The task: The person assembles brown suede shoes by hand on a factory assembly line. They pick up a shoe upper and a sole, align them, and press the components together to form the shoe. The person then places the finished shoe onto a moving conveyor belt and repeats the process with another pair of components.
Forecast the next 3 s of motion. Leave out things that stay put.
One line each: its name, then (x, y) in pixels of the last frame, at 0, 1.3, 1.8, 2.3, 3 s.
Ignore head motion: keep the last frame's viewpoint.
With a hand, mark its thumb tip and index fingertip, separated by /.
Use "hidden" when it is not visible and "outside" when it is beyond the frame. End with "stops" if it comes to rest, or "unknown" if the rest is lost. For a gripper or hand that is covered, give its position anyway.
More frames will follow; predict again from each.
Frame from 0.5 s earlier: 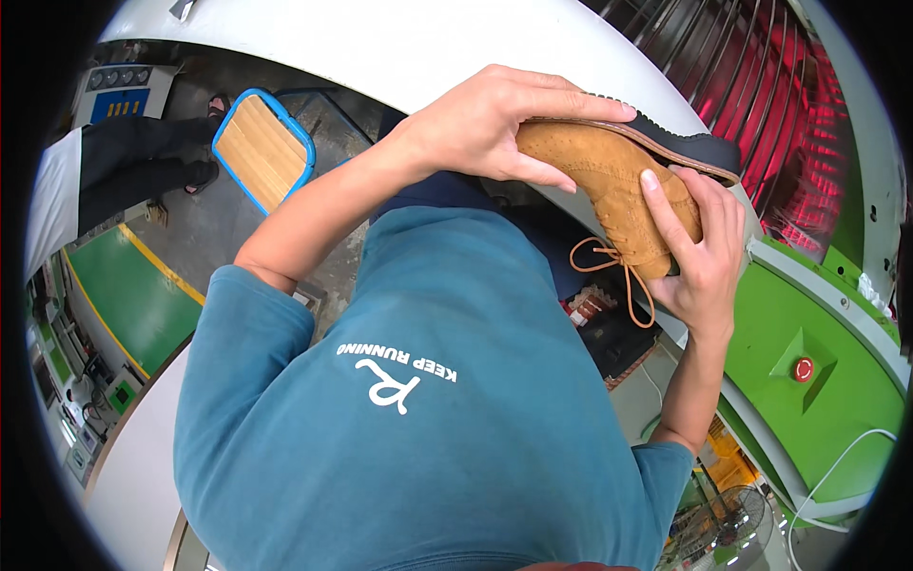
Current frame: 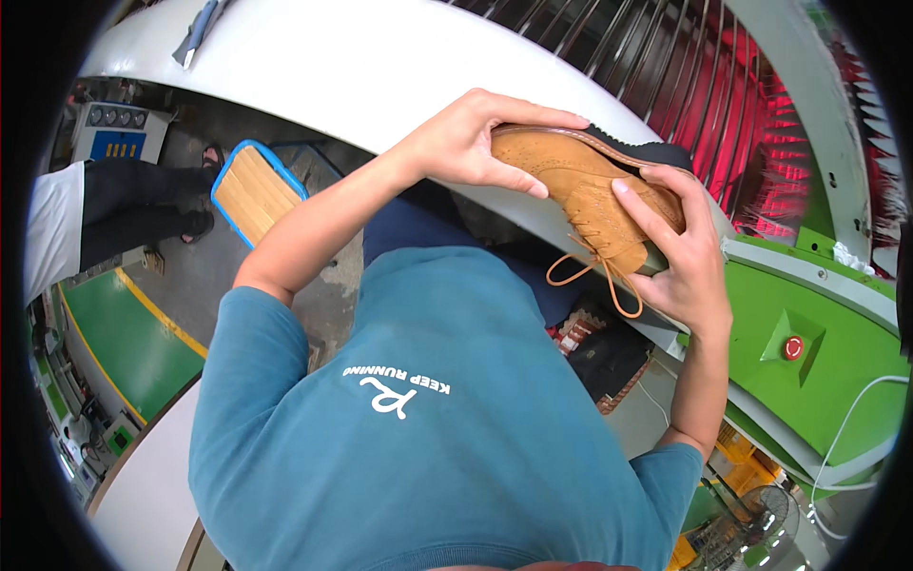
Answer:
brown suede shoe upper: (592, 193) (556, 83) (582, 97) (596, 101) (626, 113)
black shoe sole with tan rim: (625, 148) (657, 94) (666, 102) (682, 111) (702, 107)
left hand: (541, 195)/(585, 125) (569, 134)/(589, 19) (580, 172)/(612, 40) (593, 177)/(633, 45) (617, 179)/(644, 47)
right hand: (627, 257)/(618, 188) (748, 91)/outside (731, 95)/(642, 2) (744, 110)/(658, 15) (753, 112)/(672, 22)

